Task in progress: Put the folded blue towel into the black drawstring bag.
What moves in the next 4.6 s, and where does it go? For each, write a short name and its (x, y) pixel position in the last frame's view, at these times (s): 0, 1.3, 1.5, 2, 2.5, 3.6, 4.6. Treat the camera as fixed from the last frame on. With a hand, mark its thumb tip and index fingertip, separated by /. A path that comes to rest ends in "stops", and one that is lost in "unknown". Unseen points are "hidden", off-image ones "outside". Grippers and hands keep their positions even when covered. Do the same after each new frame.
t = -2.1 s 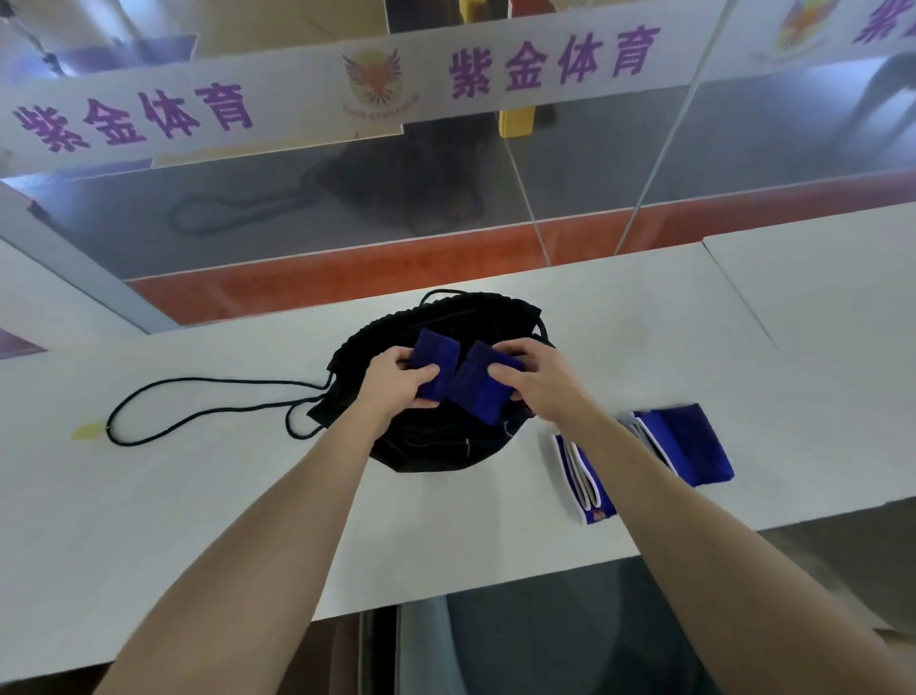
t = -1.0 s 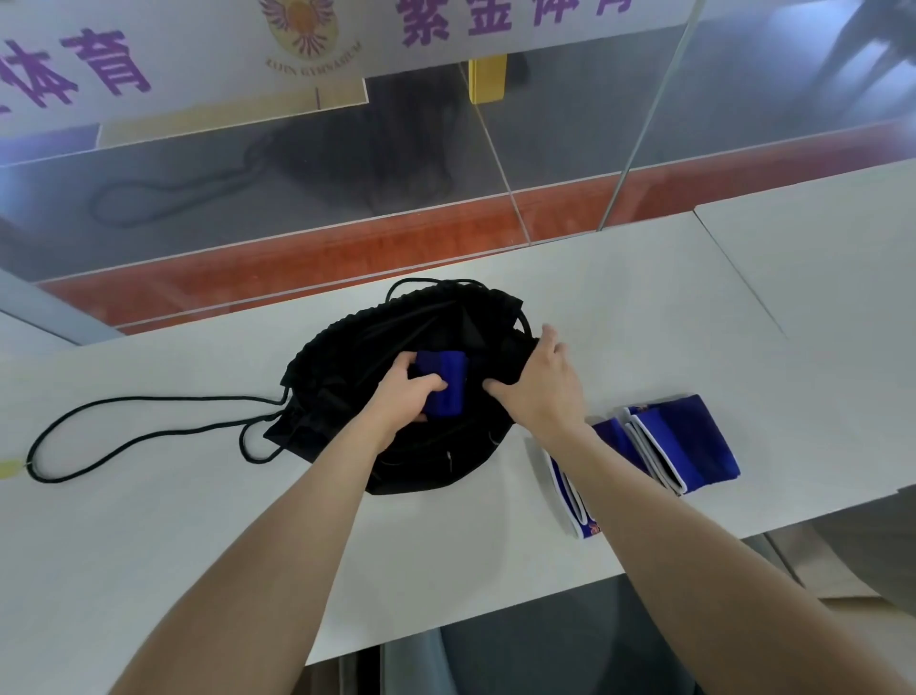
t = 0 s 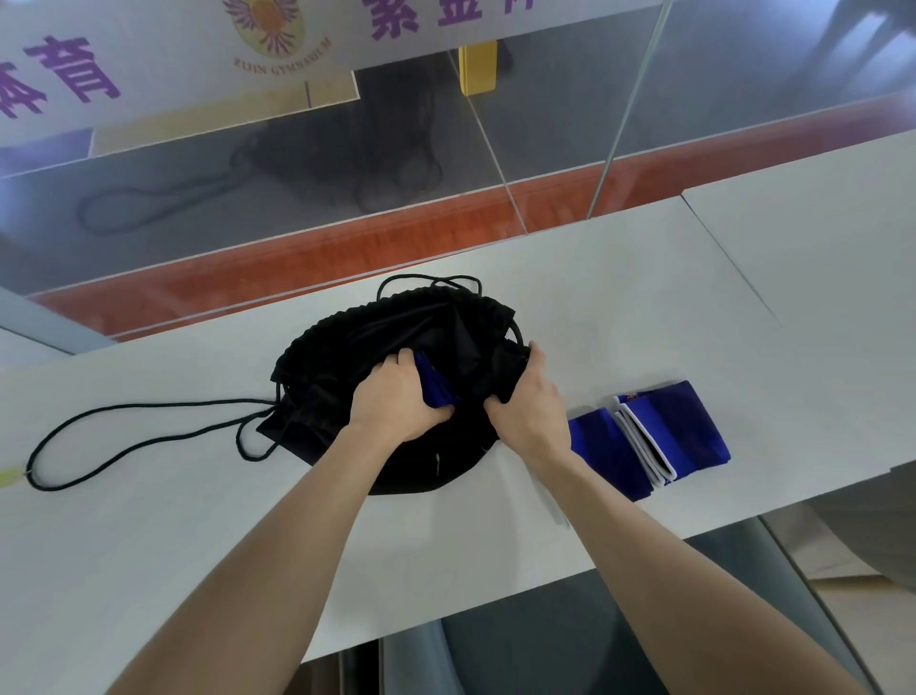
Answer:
black drawstring bag: (398, 387) (413, 405) stops
small folded blue cloth: (432, 381) (463, 409) (466, 403) (474, 403) (480, 400) (431, 413) (431, 413)
folded blue towel with white edges: (607, 456) (607, 456) (607, 456) (607, 456) (581, 469) (608, 502) (596, 481)
folded blue towel with white edges: (674, 431) (674, 431) (674, 431) (674, 431) (674, 431) (670, 439) (634, 492)
left hand: (460, 412)/(412, 362) (464, 410)/(472, 393) (478, 433)/(475, 390) (475, 430)/(474, 370) (482, 428)/(479, 406) (580, 507)/(540, 488) (659, 492)/(584, 484)
right hand: (499, 398)/(532, 346) (500, 414)/(508, 368) (505, 417)/(508, 369) (505, 420)/(507, 369) (564, 454)/(557, 428) (696, 458)/(697, 444) (637, 516)/(652, 513)

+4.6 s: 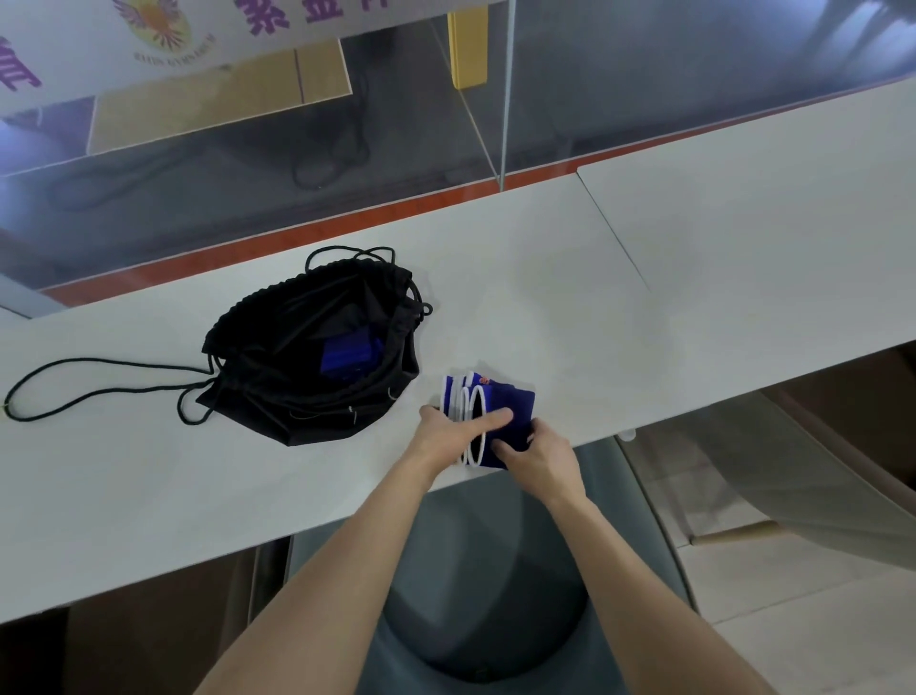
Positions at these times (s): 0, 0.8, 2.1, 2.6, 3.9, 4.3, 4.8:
black drawstring bag: (312, 351) (318, 356) (268, 395) (250, 399) (254, 417) (249, 417) (243, 424)
folded blue towel with white edges: (498, 421) (362, 337) (266, 376) (262, 392) (245, 405) (224, 409) (224, 409)
left hand: (506, 415)/(459, 416) (265, 375)/(260, 371) (223, 431)/(200, 312) (259, 432)/(250, 346) (267, 440)/(274, 388) (176, 481)/(130, 414) (194, 455)/(177, 420)
right hand: (497, 441)/(516, 440) (361, 348)/(376, 306) (272, 379)/(291, 338) (270, 386)/(287, 370) (317, 413)/(324, 409) (377, 371)/(377, 307) (350, 383)/(347, 385)

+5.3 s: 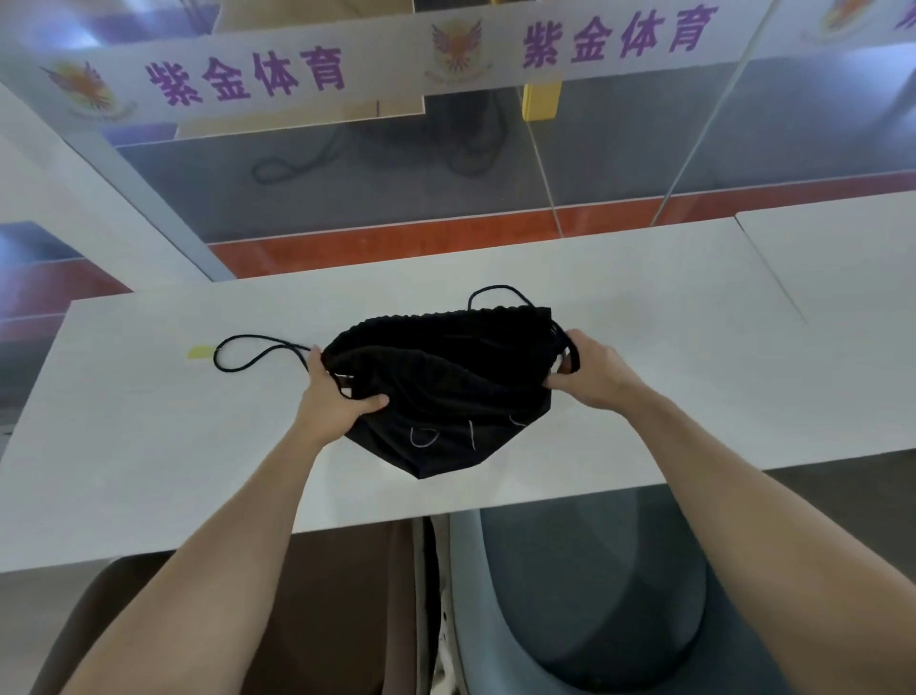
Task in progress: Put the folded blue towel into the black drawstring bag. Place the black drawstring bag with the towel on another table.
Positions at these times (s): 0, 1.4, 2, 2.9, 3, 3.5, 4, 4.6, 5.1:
black drawstring bag: (444, 390) (467, 376) (483, 358) (498, 406) (499, 407) (515, 392) (567, 424) (911, 660) hidden
left hand: (389, 400)/(328, 354) (298, 274)/(290, 321) (315, 238)/(287, 295) (411, 339)/(429, 347) (463, 352)/(431, 373) (411, 281)/(372, 330) (586, 386)/(587, 337) outside unknown
right hand: (548, 379)/(558, 360) (648, 294)/(655, 339) (679, 277)/(706, 325) (597, 329)/(601, 356) (591, 331)/(599, 363) (655, 303)/(703, 351) (686, 352)/(686, 389) outside/(915, 656) outside

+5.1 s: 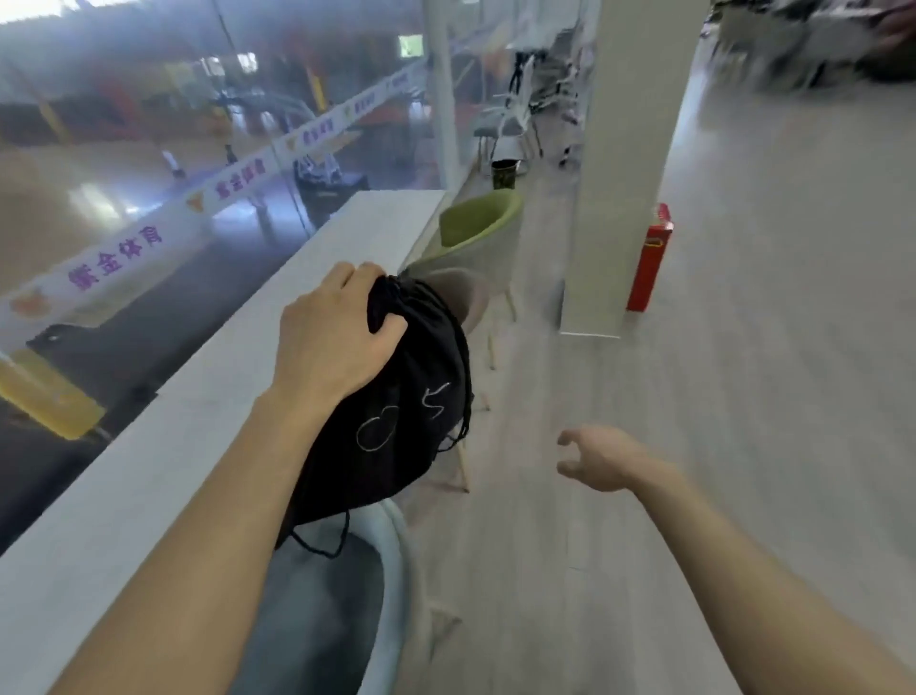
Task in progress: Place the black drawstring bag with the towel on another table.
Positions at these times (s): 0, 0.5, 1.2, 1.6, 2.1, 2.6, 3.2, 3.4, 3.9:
black drawstring bag: (389, 401) (844, 375) outside outside outside outside outside outside outside
left hand: (396, 311)/(382, 282) (869, 307)/(865, 274) outside outside outside outside outside outside outside
right hand: (556, 460)/(561, 437) outside outside outside outside outside outside outside outside

